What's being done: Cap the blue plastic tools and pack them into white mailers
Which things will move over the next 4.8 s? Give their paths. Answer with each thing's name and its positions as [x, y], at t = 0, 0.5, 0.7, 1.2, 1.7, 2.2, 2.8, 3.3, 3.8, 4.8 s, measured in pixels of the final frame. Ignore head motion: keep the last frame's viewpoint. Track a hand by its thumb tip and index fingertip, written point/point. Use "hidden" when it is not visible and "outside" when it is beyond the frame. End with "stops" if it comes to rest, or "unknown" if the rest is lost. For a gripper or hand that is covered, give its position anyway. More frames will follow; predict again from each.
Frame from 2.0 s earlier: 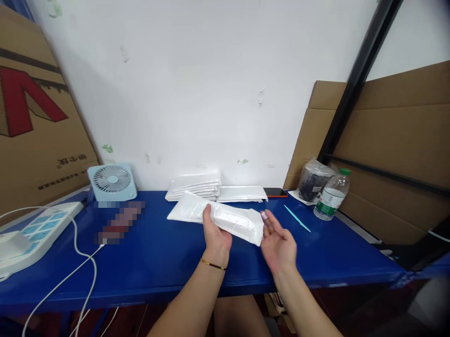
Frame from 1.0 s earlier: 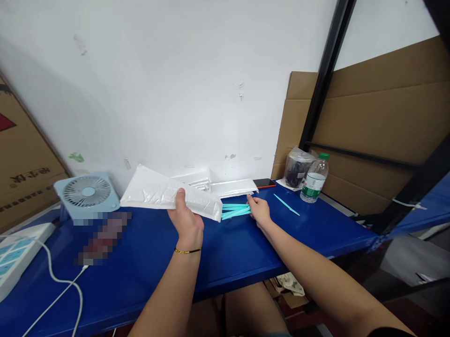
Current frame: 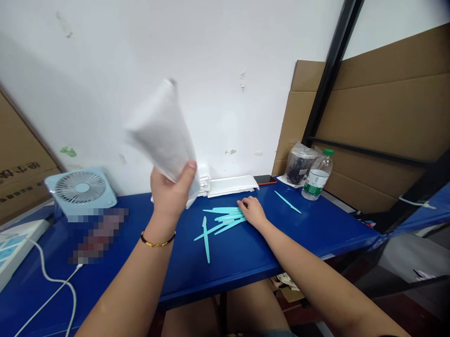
white padded mailer: [165, 139] [182, 207] [171, 207] stops
left hand: [194, 166]/[181, 150] [201, 212]/[196, 193] [208, 216]/[196, 212] [203, 223]/[204, 223] [225, 212]/[224, 209] [212, 206]/[212, 208] [219, 225]/[214, 223] [217, 208]/[214, 207] [213, 210]/[211, 213] [223, 226]/[219, 225]
right hand: [239, 201]/[241, 208] [237, 204]/[237, 208] [235, 210]/[235, 210] [231, 216]/[230, 217] [232, 208]/[233, 209] [235, 207]/[235, 208] [231, 213]/[232, 212] [238, 202]/[238, 202] [237, 209]/[239, 209] [239, 221]/[240, 218]

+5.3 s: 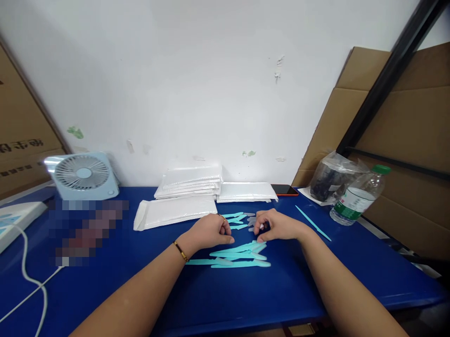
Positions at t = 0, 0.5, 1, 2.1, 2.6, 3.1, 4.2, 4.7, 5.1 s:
blue plastic tool: [205, 262] [205, 262] [205, 262] [205, 262] [205, 262] [205, 262] [205, 262] [205, 262] [232, 262]
blue plastic tool: hidden [242, 268] [242, 268] [242, 268] [242, 268] [242, 268] [242, 241] [233, 236] [233, 236]
blue plastic tool: hidden [239, 260] [239, 260] [239, 260] [239, 261] [238, 227] hidden hidden hidden
left hand: [234, 242]/[228, 236] [232, 236]/[230, 239] [236, 248]/[231, 243] [232, 228]/[227, 230] [239, 254]/[234, 249] [228, 225]/[225, 228] [236, 247]/[233, 244] [222, 240]/[219, 228] [217, 263]/[219, 265]
right hand: [259, 240]/[257, 234] [254, 234]/[256, 231] [259, 245]/[258, 238] [254, 229]/[258, 229] [257, 220]/[258, 222] [254, 230]/[255, 229] [255, 243]/[254, 237] [256, 219]/[258, 218] [248, 240]/[248, 239]

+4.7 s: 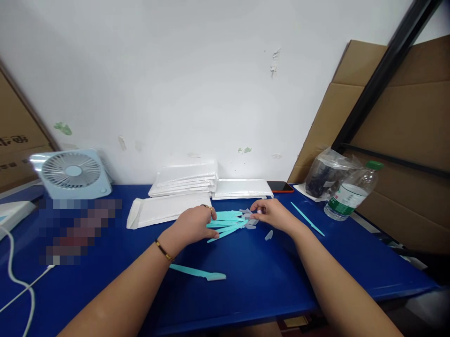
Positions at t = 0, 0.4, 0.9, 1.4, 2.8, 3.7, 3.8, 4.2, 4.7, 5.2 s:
blue plastic tool: [199, 272] [222, 260] [229, 220] hidden hidden hidden hidden hidden hidden hidden
clear plastic cap: hidden hidden hidden hidden [249, 201] [242, 203] [239, 208] hidden hidden hidden
left hand: [216, 238]/[214, 226] [211, 260]/[213, 262] [224, 223]/[224, 223] [242, 248]/[239, 228] [217, 209]/[221, 210] [222, 212]/[225, 212] [221, 212]/[225, 212] [220, 222]/[221, 216] [220, 228]/[222, 229] [218, 224]/[220, 228]
right hand: [251, 216]/[253, 215] [242, 237]/[242, 236] [253, 226]/[251, 224] [249, 209]/[245, 208] [251, 203]/[249, 203] [245, 202]/[244, 207] [243, 203]/[242, 209] [245, 221]/[244, 222] [250, 218]/[246, 219] [247, 224]/[245, 224]

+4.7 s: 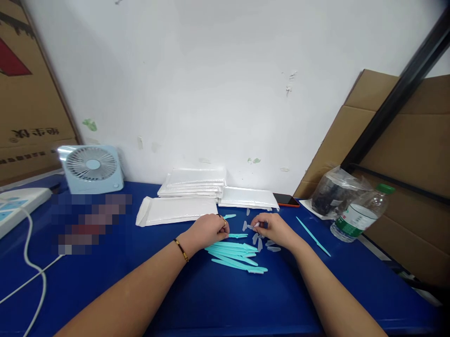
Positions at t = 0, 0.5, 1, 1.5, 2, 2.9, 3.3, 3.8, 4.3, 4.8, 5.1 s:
blue plastic tool: [236, 236] [235, 233] [233, 228] [233, 222] [233, 222] [233, 222] [233, 222] [233, 222] [233, 222] hidden hidden
blue plastic tool: hidden [231, 238] [231, 238] [235, 233] [233, 229] [235, 226] [235, 226] [235, 226] [235, 226] hidden hidden
blue plastic tool: hidden hidden hidden hidden hidden hidden hidden hidden [237, 242] [237, 236] [236, 232]
clear plastic cap: hidden hidden hidden hidden hidden [252, 232] [248, 234] [243, 234] hidden hidden hidden
left hand: [226, 235]/[227, 237] [224, 231]/[226, 235] [224, 224]/[224, 229] [225, 232]/[225, 236] [222, 227]/[221, 231] [227, 236]/[224, 237] [223, 234]/[222, 235] [224, 233]/[223, 234] [227, 241]/[226, 241] [229, 237]/[228, 238] [228, 231]/[228, 231]
right hand: [256, 228]/[252, 229] [253, 234]/[250, 234] [246, 227]/[241, 227] [250, 228]/[249, 227] [249, 229]/[247, 230] [254, 232]/[253, 234] [252, 235]/[252, 236] [247, 234]/[246, 235] [262, 245]/[261, 244] [248, 236]/[247, 236] [249, 232]/[247, 233]

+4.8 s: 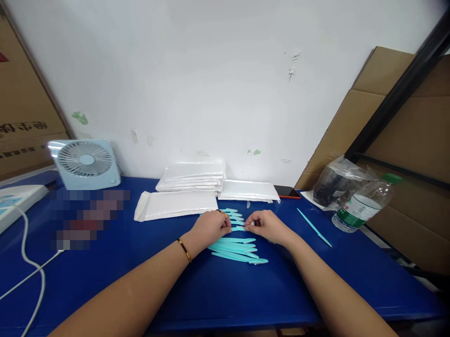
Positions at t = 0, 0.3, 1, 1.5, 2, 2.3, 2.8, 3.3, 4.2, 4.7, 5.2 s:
blue plastic tool: hidden hidden [240, 234] [233, 228] [236, 225] [236, 225] hidden hidden hidden hidden hidden
blue plastic tool: hidden hidden hidden hidden [238, 237] [239, 234] [238, 227] [238, 227] hidden hidden hidden
clear plastic cap: hidden hidden hidden hidden [265, 233] [263, 236] [257, 236] [254, 236] hidden hidden hidden
right hand: [248, 229]/[247, 229] [249, 225]/[248, 226] [263, 236]/[262, 236] [247, 228]/[246, 229] [271, 234]/[270, 234] [268, 238]/[266, 235] [263, 238]/[262, 236] [259, 237]/[257, 237] [269, 224]/[266, 223] [261, 229]/[260, 227] [258, 216]/[254, 216]

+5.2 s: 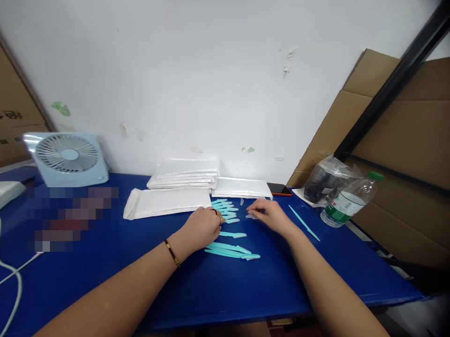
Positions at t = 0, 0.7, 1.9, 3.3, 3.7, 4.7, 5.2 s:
blue plastic tool: [233, 234] [235, 233] [231, 225] hidden hidden hidden hidden
blue plastic tool: hidden hidden [231, 247] [232, 231] [235, 226] stops
blue plastic tool: hidden hidden hidden [231, 252] [231, 252] [236, 237] [236, 235]
clear plastic cap: hidden hidden hidden [243, 214] [245, 215] [258, 232] [250, 234]
left hand: [220, 226]/[225, 225] [218, 234]/[228, 236] [212, 229]/[221, 232] [223, 232]/[220, 233] [231, 243]/[228, 237] [225, 238]/[224, 238] [225, 237]/[223, 236]
right hand: [250, 213]/[246, 213] [263, 217]/[259, 217] [242, 225]/[240, 224] [242, 236]/[242, 233] [252, 212]/[242, 213] [261, 237]/[260, 232] [254, 240]/[252, 236]

